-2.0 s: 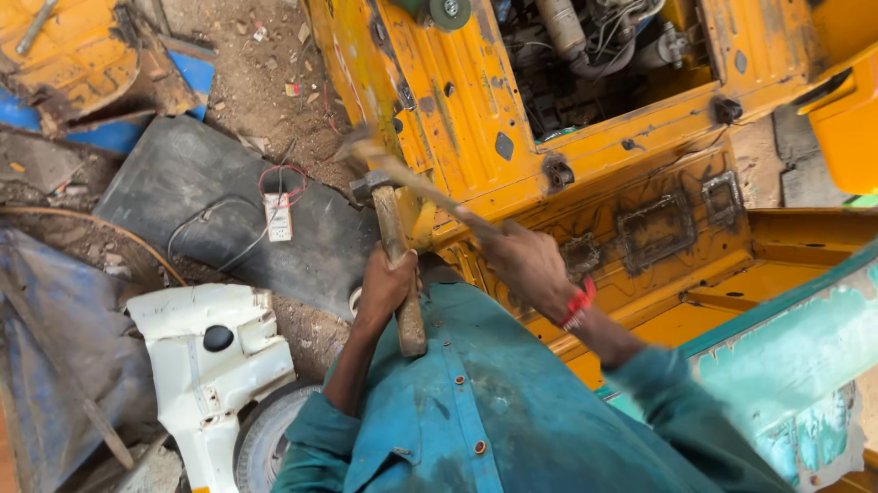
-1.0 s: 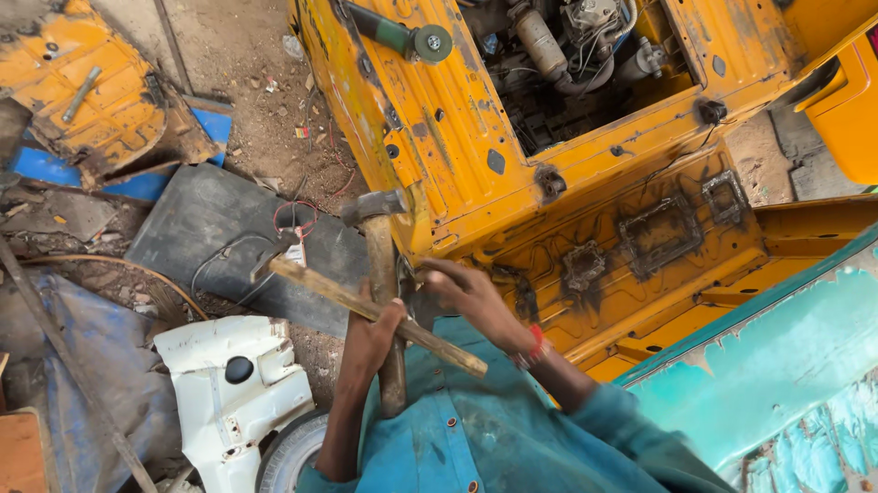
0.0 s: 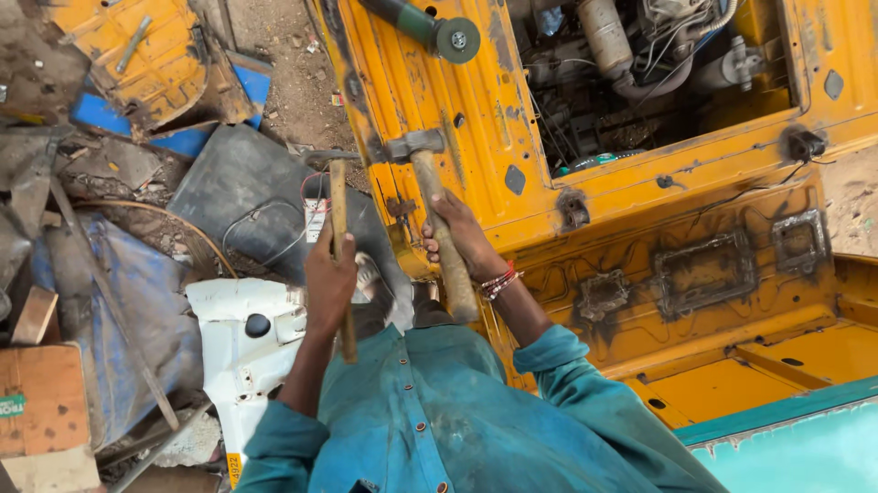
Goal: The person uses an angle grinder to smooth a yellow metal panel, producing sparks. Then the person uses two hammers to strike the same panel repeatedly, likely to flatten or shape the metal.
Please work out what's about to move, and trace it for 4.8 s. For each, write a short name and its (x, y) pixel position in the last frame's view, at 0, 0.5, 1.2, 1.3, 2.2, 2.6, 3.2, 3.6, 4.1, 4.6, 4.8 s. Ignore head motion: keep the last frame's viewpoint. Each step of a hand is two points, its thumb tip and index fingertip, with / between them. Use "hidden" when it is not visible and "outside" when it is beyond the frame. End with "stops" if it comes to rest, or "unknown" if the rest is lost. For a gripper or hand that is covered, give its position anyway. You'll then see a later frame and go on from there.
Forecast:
heavy hammer with thick wooden handle: (439, 219) (443, 215) (445, 216) (445, 215) (445, 208) (432, 222) (443, 221) (443, 213) (439, 206) (459, 219) (457, 218)
slim cross-peen hammer with thin wooden handle: (340, 246) (328, 246) (355, 249) (316, 271) (284, 278) (265, 271) (214, 281) (273, 267) (307, 260) (275, 239) (253, 240)
left hand: (348, 236)/(333, 210) (338, 247)/(342, 239) (347, 253)/(370, 271) (320, 266)/(345, 274) (353, 265)/(376, 281) (269, 270)/(301, 271) (257, 280)/(291, 275) (287, 269)/(314, 275) (354, 242)/(376, 264) (290, 262)/(304, 257) (273, 283)/(302, 282)

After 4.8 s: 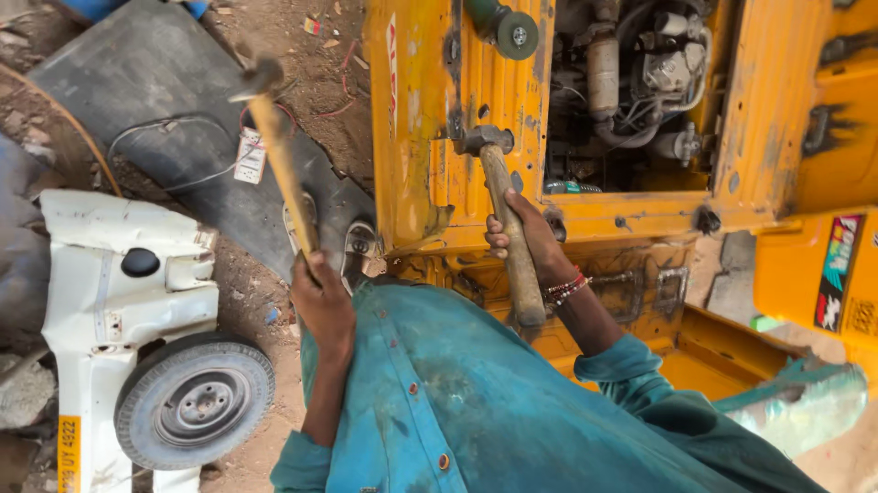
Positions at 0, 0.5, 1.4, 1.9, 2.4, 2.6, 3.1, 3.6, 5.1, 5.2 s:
heavy hammer with thick wooden handle: (508, 219) (498, 220) (507, 213) (512, 202) (524, 190) (516, 195) (521, 196) (498, 220) (492, 222) (498, 215)
slim cross-peen hammer with thin wooden handle: (289, 185) (392, 198) (411, 237) (412, 229) (455, 220) (410, 244) (422, 212) (258, 248) (413, 228) (398, 222)
left hand: (313, 244)/(330, 247) (396, 244)/(411, 270) (410, 276)/(415, 281) (410, 261)/(413, 272) (442, 269)/(442, 288) (407, 292)/(420, 313) (412, 245)/(424, 265) (294, 268)/(325, 274) (413, 268)/(416, 278) (405, 265)/(413, 279)
right hand: (509, 190)/(492, 206) (504, 190)/(487, 201) (517, 186)/(501, 188) (517, 176)/(497, 183) (521, 172)/(503, 178) (519, 178)/(502, 179) (520, 172)/(502, 178) (506, 192)/(489, 194) stops

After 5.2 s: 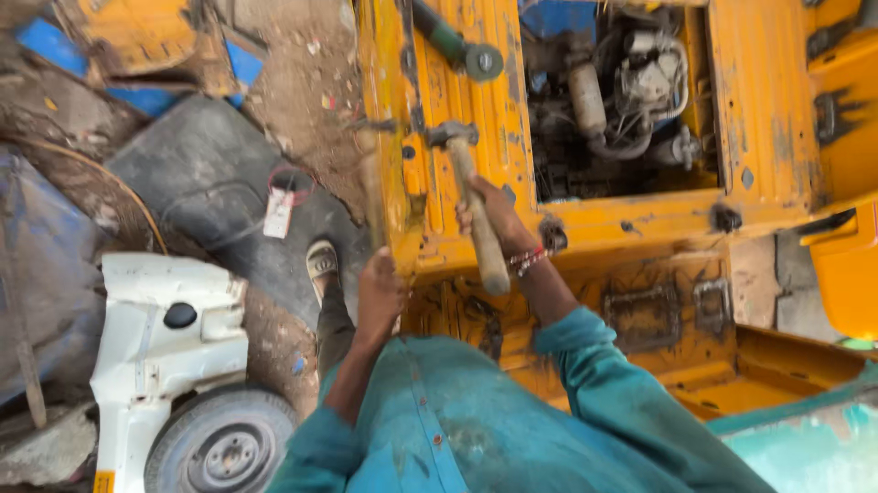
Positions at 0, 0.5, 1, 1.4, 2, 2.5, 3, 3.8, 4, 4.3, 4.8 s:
heavy hammer with thick wooden handle: (473, 203) (476, 196) (473, 185) (473, 177) (475, 217) (458, 201) (511, 234) (479, 245) stops
slim cross-peen hammer with thin wooden handle: (376, 212) (317, 222) (298, 193) (358, 213) (375, 226) (373, 228) (368, 239) (316, 275) (352, 255) (367, 271) (381, 258)
left hand: (384, 251)/(397, 270) (351, 257)/(375, 267) (350, 224)/(366, 231) (373, 226)/(385, 253) (380, 259)/(386, 285) (377, 258)/(381, 283) (371, 262)/(377, 287) (319, 319)/(332, 338) (347, 310)/(358, 328) (367, 300)/(379, 321) (385, 294)/(397, 316)
right hand: (471, 172)/(459, 181) (475, 170)/(465, 181) (470, 160)/(460, 171) (475, 141)/(466, 152) (478, 191)/(464, 196) (477, 169)/(466, 172) (508, 212)/(505, 215) (469, 245)/(474, 243) (411, 291)/(408, 289) (427, 296)/(422, 286) (434, 310)/(434, 296)

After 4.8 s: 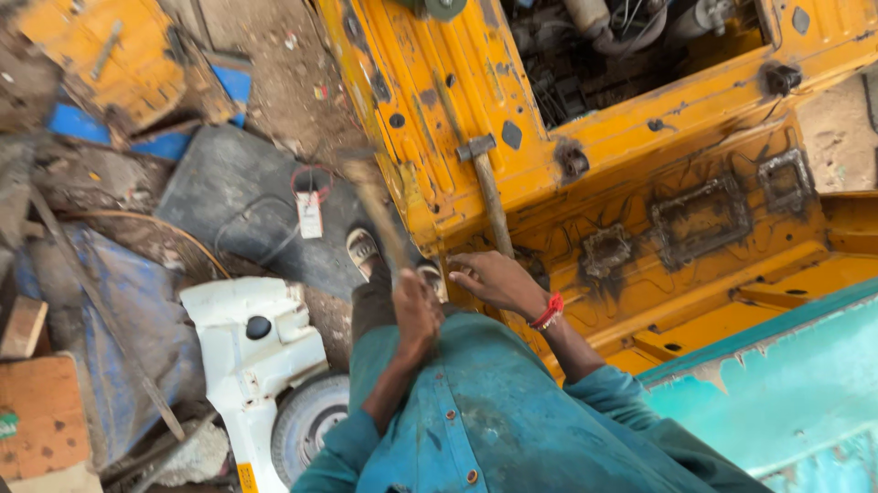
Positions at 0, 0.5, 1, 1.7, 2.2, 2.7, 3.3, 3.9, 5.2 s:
heavy hammer with thick wooden handle: (491, 196) (491, 196) (491, 196) (470, 202) (497, 189) (474, 148) (456, 149) (466, 137) (418, 173)
slim cross-peen hammer with thin wooden handle: (390, 240) (473, 219) (529, 173) (526, 185) stops
left hand: (404, 273)/(423, 289) (467, 291)/(463, 279) (397, 319)/(398, 314) (427, 230)/(381, 208) (425, 191)/(386, 164) (423, 192)/(391, 163) (423, 192)/(402, 165) (422, 196)/(383, 165) (417, 196)/(400, 178)
right hand: (453, 276)/(452, 261) (464, 238)/(462, 240) (525, 188)/(537, 174) (459, 211)/(485, 197) (480, 190)/(480, 190) (454, 162)/(457, 160) (448, 177)/(453, 152) (458, 164)/(457, 151) (411, 203)/(412, 201)

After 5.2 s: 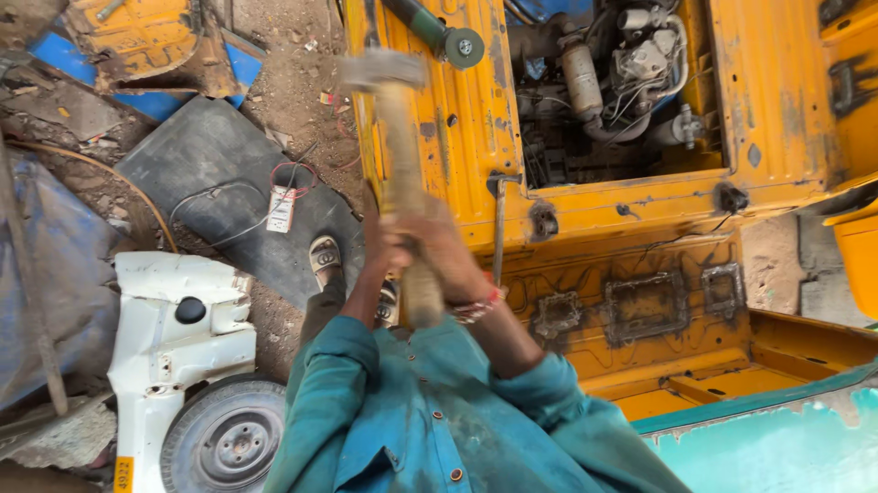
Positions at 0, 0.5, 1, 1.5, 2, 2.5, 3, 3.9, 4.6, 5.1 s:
heavy hammer with thick wooden handle: (406, 185) (654, 229) (617, 205) (545, 256) (469, 241) (457, 246) (339, 211) (313, 165) (306, 167) (307, 169)
slim cross-peen hammer with thin wooden handle: (499, 230) (499, 230) (499, 230) (499, 230) (499, 230) (499, 230) (499, 230) (484, 223) (423, 272) (413, 252)
left hand: (396, 212)/(385, 191) (407, 214)/(368, 176) (406, 210)/(372, 179) (410, 212)/(372, 177) (307, 290)/(283, 269) (382, 309)/(379, 288) (355, 228)/(338, 214) (323, 181)/(337, 144) (322, 182)/(344, 144) (327, 186)/(345, 144)
right hand: (391, 212)/(393, 211) (602, 213)/(597, 212) (600, 201)/(601, 207) (530, 260)/(530, 260) (456, 251)/(459, 254) (438, 269)/(445, 257) (476, 248)/(489, 229) (463, 239)/(460, 252) (413, 292)/(427, 286) (415, 306)/(433, 288)

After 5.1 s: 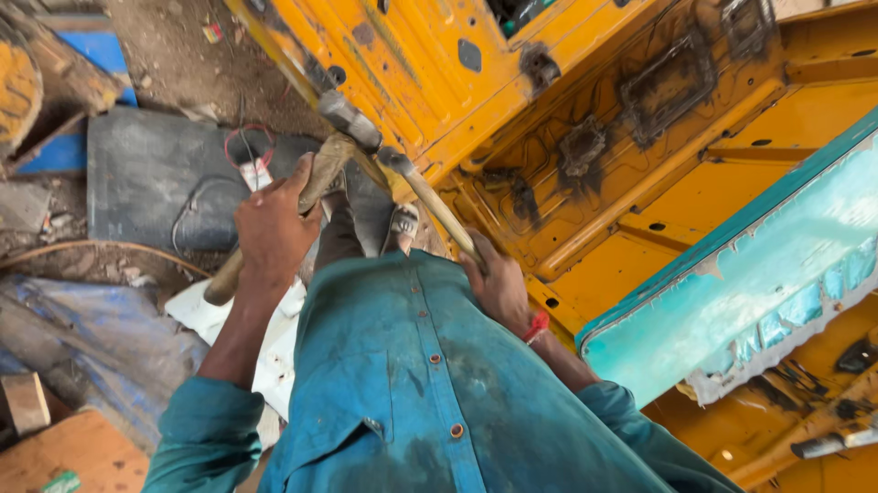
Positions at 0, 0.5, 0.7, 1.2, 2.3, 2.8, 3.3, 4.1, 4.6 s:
heavy hammer with thick wooden handle: (294, 203) (293, 210) (306, 195) (307, 200) (299, 211) (290, 217) (303, 295) (366, 231) (479, 165)
slim cross-peen hammer with thin wooden handle: (442, 215) (556, 266) (488, 194) (450, 195) (686, 340) (567, 199) (479, 207) (455, 102) (455, 102)
left hand: (323, 204)/(310, 151) (317, 207)/(300, 180) (322, 201)/(311, 174) (325, 208)/(312, 159) (326, 210)/(308, 165) (316, 215)/(294, 170) (318, 281)/(302, 259) (397, 239)/(386, 201) (273, 76)/(319, 14)
right hand: (473, 264)/(478, 236) (523, 291)/(531, 250) (491, 260)/(500, 220) (465, 252)/(465, 215) (515, 278)/(513, 256) (523, 270)/(552, 224) (483, 263)/(488, 221) (448, 161)/(427, 153) (476, 138)/(501, 118)

